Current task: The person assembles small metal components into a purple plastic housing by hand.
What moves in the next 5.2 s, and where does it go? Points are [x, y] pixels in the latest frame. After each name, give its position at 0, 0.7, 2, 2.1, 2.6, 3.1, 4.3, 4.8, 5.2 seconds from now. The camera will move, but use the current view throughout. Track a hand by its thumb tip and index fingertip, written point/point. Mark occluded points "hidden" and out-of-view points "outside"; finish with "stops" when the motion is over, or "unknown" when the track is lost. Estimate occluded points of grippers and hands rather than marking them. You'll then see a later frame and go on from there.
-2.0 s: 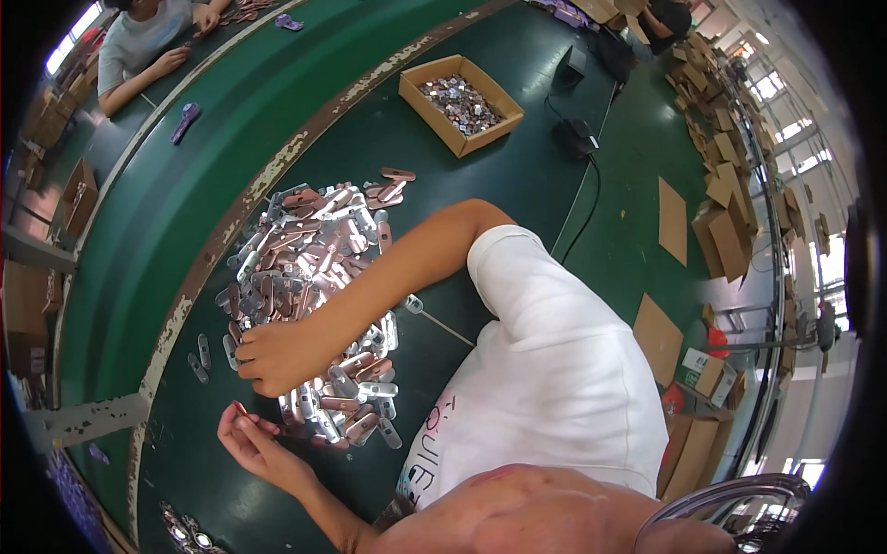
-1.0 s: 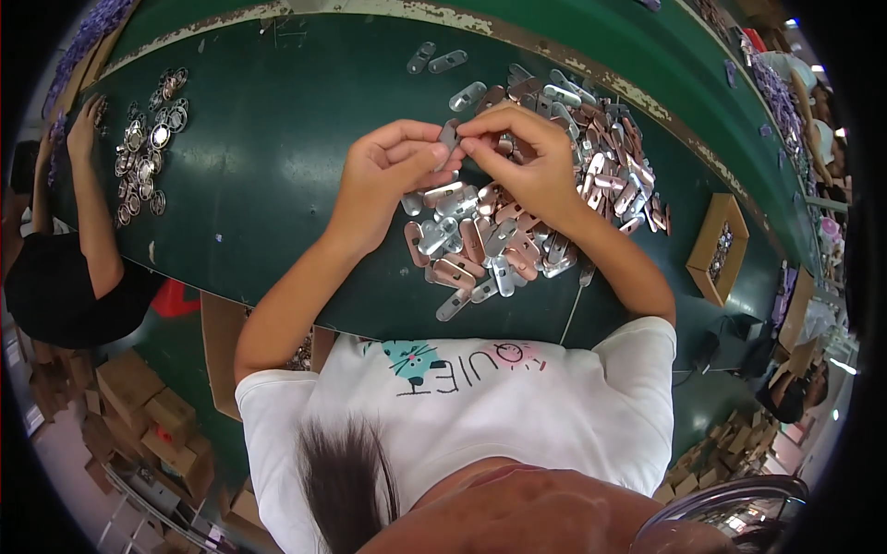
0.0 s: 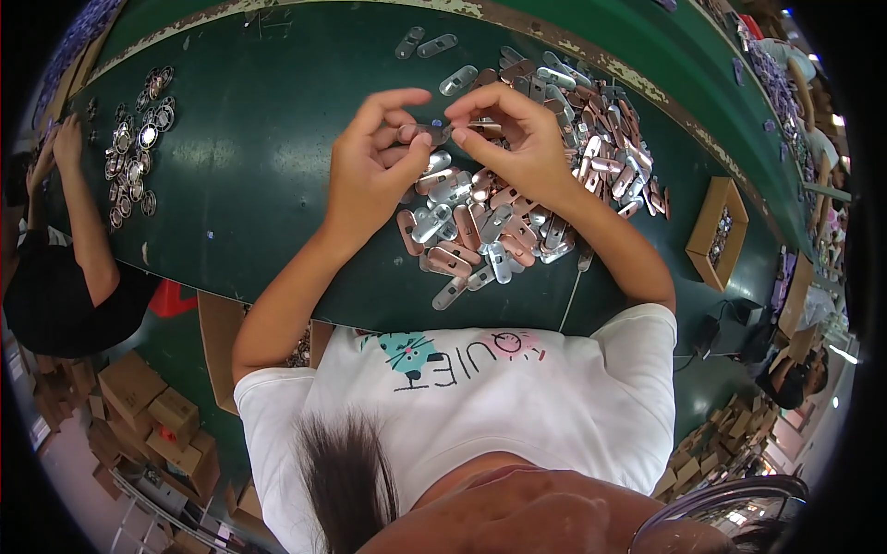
purple plastic fan housing: hidden hidden outside outside [517, 59] [483, 137] [472, 139] [480, 127] outside
oval metal cover plate: [432, 134] [439, 122] [404, 127] [421, 117] [443, 150] [463, 163] [467, 171] [471, 155] hidden
left hand: [430, 136]/[428, 102] [441, 141]/[434, 115] [409, 135]/[401, 114] [418, 123]/[409, 105] [434, 147]/[432, 131] [455, 164]/[463, 144] [459, 166]/[441, 113] [477, 196]/[454, 192] [469, 156]/[452, 107]
right hand: [459, 135]/[453, 117] [452, 140]/[452, 127] outside outside [486, 28]/[472, 12] [470, 129]/[479, 75] [477, 133]/[465, 112] [486, 120]/[480, 100] outside

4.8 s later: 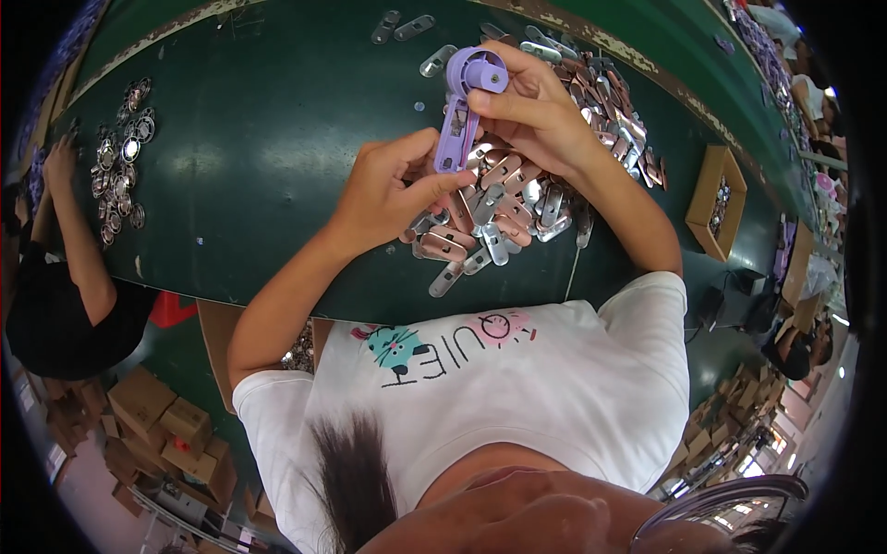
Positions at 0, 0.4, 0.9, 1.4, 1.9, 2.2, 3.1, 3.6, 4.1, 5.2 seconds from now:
purple plastic fan housing: [464, 107] outside outside outside outside outside outside outside hidden hidden
left hand: [466, 178]/[442, 176] [455, 138]/[434, 89] [443, 158]/[446, 113] [429, 155]/[433, 142] [429, 136]/[426, 128] [427, 132]/[427, 123] [390, 107]/[382, 77] [394, 109]/[387, 78] [381, 97]/[373, 68] [390, 102]/[388, 83]
right hand: [469, 98]/[462, 78] outside [477, 125]/[461, 96] [477, 145]/[464, 126] [473, 150]/[463, 127] [472, 147]/[457, 122] [454, 114]/[450, 94] [453, 132]/[447, 112] [467, 78]/[466, 38] [472, 171]/[465, 155]

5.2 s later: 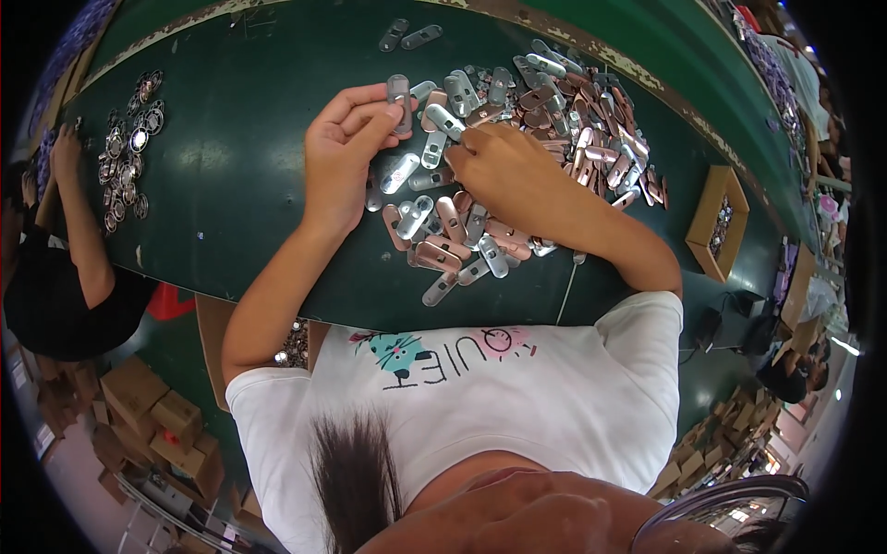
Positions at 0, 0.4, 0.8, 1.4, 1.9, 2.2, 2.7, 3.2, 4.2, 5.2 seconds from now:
oval metal cover plate: [399, 104] [424, 124] [421, 118] [427, 135] [419, 135] [417, 126] [440, 124] [442, 125] [443, 127] hidden
left hand: [393, 109]/[393, 90] [420, 128]/[415, 115] [423, 128]/[421, 123] [424, 132]/[425, 124] [417, 130]/[421, 127] [415, 129]/[421, 127] [434, 167]/[428, 158] [446, 162]/[444, 153] [448, 160]/[446, 152] [434, 175]/[425, 168]
right hand: [471, 181]/[465, 165] [452, 133]/[445, 119] [441, 127]/[439, 116] [439, 136]/[438, 125] [437, 141]/[428, 121] [471, 64]/[477, 33] outside outside outside outside

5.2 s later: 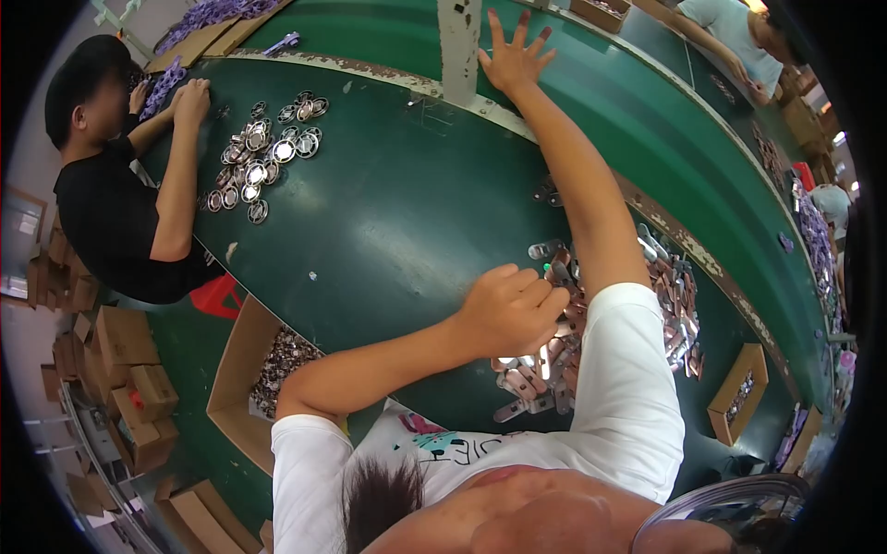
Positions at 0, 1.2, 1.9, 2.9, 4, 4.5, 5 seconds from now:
purple plastic fan housing: [283, 44] hidden [550, 55] [619, 316] [611, 310] [624, 314] [616, 311]
oval metal cover plate: hidden hidden [563, 276] [559, 301] [561, 309] hidden hidden
left hand: [541, 317]/[540, 310] [546, 324]/[544, 317] [554, 307]/[551, 301] [551, 297]/[553, 294] [560, 310]/[564, 304] [556, 310]/[559, 297] [565, 338]/[560, 324]
right hand: [477, 48]/[490, 12] [486, 46]/[492, 23] [557, 51]/[554, 37] [595, 295]/[607, 251] [586, 293]/[583, 260] [588, 298]/[588, 268] [605, 289]/[609, 263]

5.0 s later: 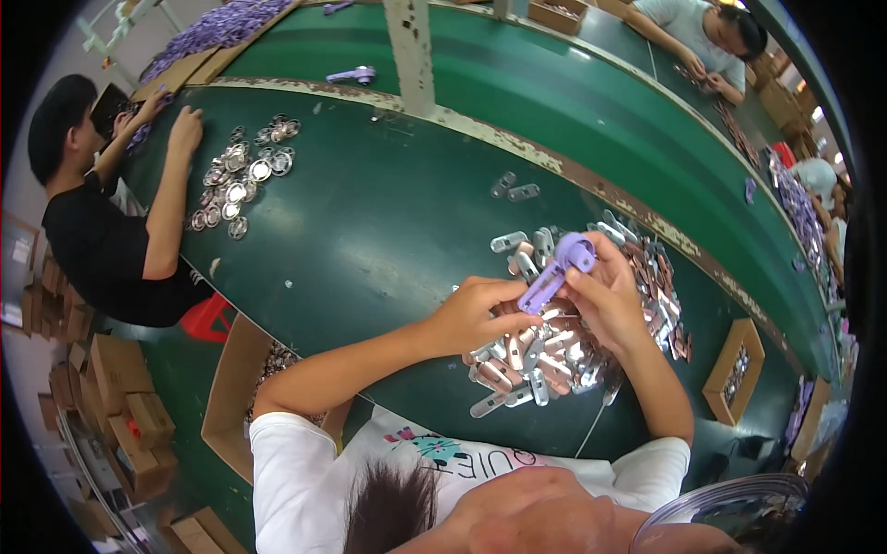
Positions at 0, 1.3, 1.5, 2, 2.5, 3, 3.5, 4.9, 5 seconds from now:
purple plastic fan housing: [557, 271] [704, 197] stops
purple plastic fan housing: [352, 75] [352, 75] [352, 75] [352, 75] [352, 75] [352, 75] [352, 75] [514, 120] [521, 117]
oval metal cover plate: hidden [509, 246] [509, 246] [498, 252] [512, 239] [514, 244] [502, 249] [522, 276] [520, 273]
small silver switch button: hidden hidden hidden [542, 232] [524, 250] [527, 247] [524, 254] hidden hidden
left hand: [535, 326]/[530, 314] [490, 263]/[502, 236] [495, 262]/[501, 243] [497, 259]/[502, 241] [508, 251]/[506, 241] [508, 254]/[507, 244] [495, 249]/[502, 238] [516, 274]/[521, 256] [517, 268]/[521, 253]
right hand: [569, 272]/[571, 247] [580, 133]/[586, 112] [562, 227]/[559, 215] [551, 241]/[552, 232] [525, 265]/[530, 247] [529, 262]/[530, 245] [532, 256]/[535, 245] [529, 131]/[534, 105] [529, 125]/[533, 108]

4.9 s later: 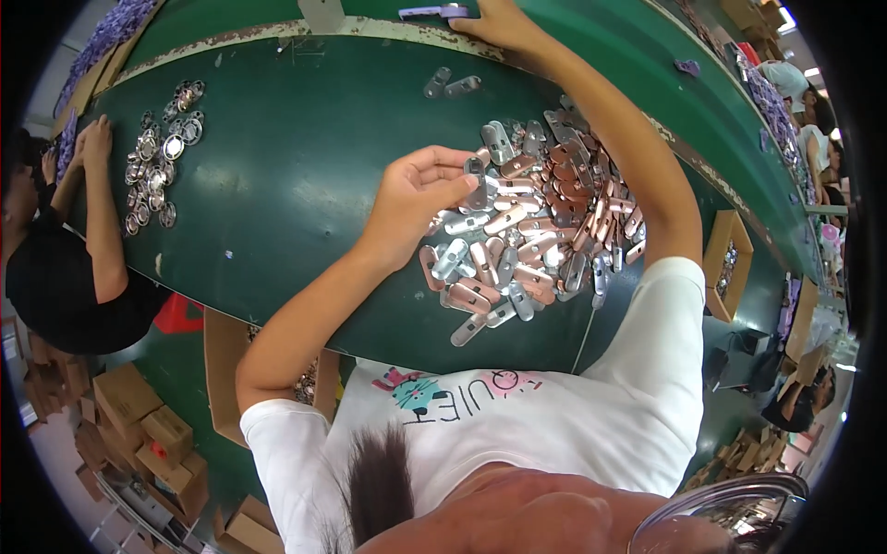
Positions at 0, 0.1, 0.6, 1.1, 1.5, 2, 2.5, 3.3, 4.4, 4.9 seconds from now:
purple plastic fan housing: [437, 12] [445, 9] [568, 103] [530, 166] [508, 170] [505, 174] [503, 173] [496, 173] [517, 167] [516, 126]
oval metal cover plate: [475, 181] [472, 179] [467, 183] [476, 186] [484, 198] [488, 201] [490, 201] [480, 194] [495, 183] hidden
left hand: [468, 180]/[470, 158] [467, 173]/[470, 155] [461, 179]/[471, 169] [464, 179]/[477, 176] [468, 187]/[487, 187] [480, 191]/[493, 191] [483, 190]/[494, 184] [472, 193]/[471, 185] [490, 225]/[484, 217] [490, 203]/[474, 144]
right hand: [457, 23]/outside [457, 17]/outside [589, 53]/[554, 56] [512, 157]/[505, 124] [491, 165]/[492, 126] [487, 168]/[485, 128] [482, 172]/[484, 126] [495, 171]/[487, 145] [521, 153]/[508, 125] [522, 104]/[514, 77]

